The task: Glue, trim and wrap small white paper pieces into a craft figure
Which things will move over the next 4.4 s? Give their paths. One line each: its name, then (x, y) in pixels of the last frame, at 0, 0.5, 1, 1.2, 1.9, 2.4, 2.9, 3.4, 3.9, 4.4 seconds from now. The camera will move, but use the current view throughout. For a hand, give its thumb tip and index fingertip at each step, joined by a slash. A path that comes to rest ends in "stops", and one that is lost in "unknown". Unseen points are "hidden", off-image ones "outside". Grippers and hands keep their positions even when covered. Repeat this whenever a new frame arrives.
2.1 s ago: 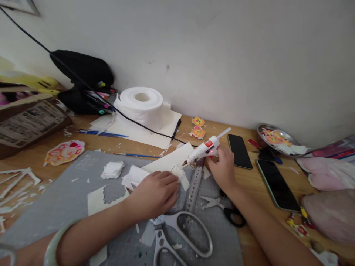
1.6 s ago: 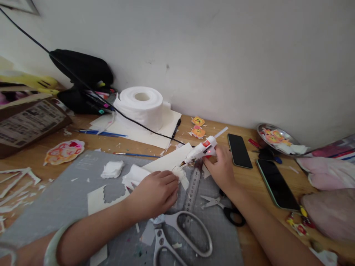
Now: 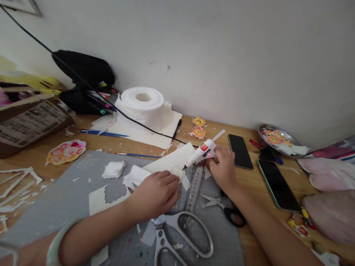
white hot glue gun: (204, 151) (204, 150) (203, 149) (203, 149) (219, 138) (215, 133) (212, 135) (205, 136) stops
small white tissue piece: hidden hidden hidden hidden hidden (172, 176) (172, 173) (175, 175) (181, 174) (190, 169)
left hand: (179, 190)/(178, 192) (179, 190)/(177, 192) (178, 189)/(177, 191) (178, 189)/(177, 191) (178, 190)/(177, 192) (172, 167)/(171, 177) (171, 163)/(168, 176) (174, 170)/(170, 180) (176, 175)/(182, 176) (173, 176)/(170, 162)
right hand: (213, 156)/(208, 151) (213, 155)/(208, 152) (211, 156)/(209, 151) (208, 157)/(208, 152) (213, 148)/(222, 140) (216, 146)/(220, 138) (218, 147)/(217, 139) (213, 148)/(211, 141) (186, 175)/(186, 175) (194, 167)/(196, 171)

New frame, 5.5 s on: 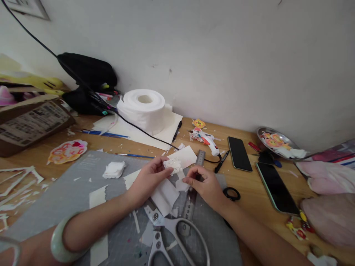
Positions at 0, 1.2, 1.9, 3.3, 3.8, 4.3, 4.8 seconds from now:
small scalloped white paper cutout: (173, 164) (180, 176) stops
left hand: (175, 168)/(172, 164) (173, 182)/(180, 179) (174, 183)/(180, 181) (179, 175)/(180, 180) (180, 176)/(177, 182) (179, 175)/(175, 183) (179, 174)/(174, 183)

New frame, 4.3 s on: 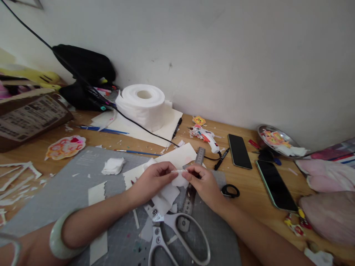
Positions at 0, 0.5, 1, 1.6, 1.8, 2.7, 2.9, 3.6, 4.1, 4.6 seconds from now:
small scalloped white paper cutout: (179, 173) (180, 175) (177, 174) (177, 175) (179, 177) (180, 179) (181, 180) (182, 181) stops
left hand: (179, 173)/(174, 180) (179, 172)/(174, 180) (179, 176)/(177, 180) (180, 176)/(177, 179) (179, 174)/(179, 169) (179, 172)/(178, 171) (179, 172)/(177, 172) (179, 174)/(177, 177) (177, 169)/(177, 167) (181, 175)/(179, 180)

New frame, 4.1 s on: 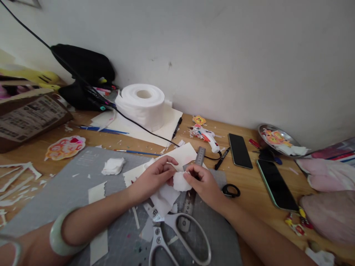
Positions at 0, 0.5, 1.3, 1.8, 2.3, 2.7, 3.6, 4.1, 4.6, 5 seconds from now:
small scalloped white paper cutout: (182, 181) (184, 181) (183, 181) (183, 177) (178, 177) (176, 176) (176, 178) (177, 175) (178, 176) (178, 178)
small white tissue piece: (182, 182) (184, 182) (183, 182) (183, 178) (178, 178) (176, 177) (176, 178) (177, 176) (178, 176) (178, 178)
left hand: (178, 169)/(177, 166) (181, 174)/(179, 179) (180, 173)/(178, 182) (179, 170)/(176, 180) (179, 168)/(176, 175) (177, 167)/(174, 175) (178, 172)/(172, 170) (176, 173)/(175, 167) (177, 171)/(174, 173) (178, 172)/(177, 174)
right hand: (183, 174)/(186, 178) (184, 173)/(185, 176) (184, 173)/(185, 176) (185, 172)/(184, 173) (183, 177)/(185, 181) (183, 175)/(187, 177) (182, 182)/(183, 181) (179, 187)/(178, 187) (194, 165)/(192, 166) (212, 149)/(211, 143)

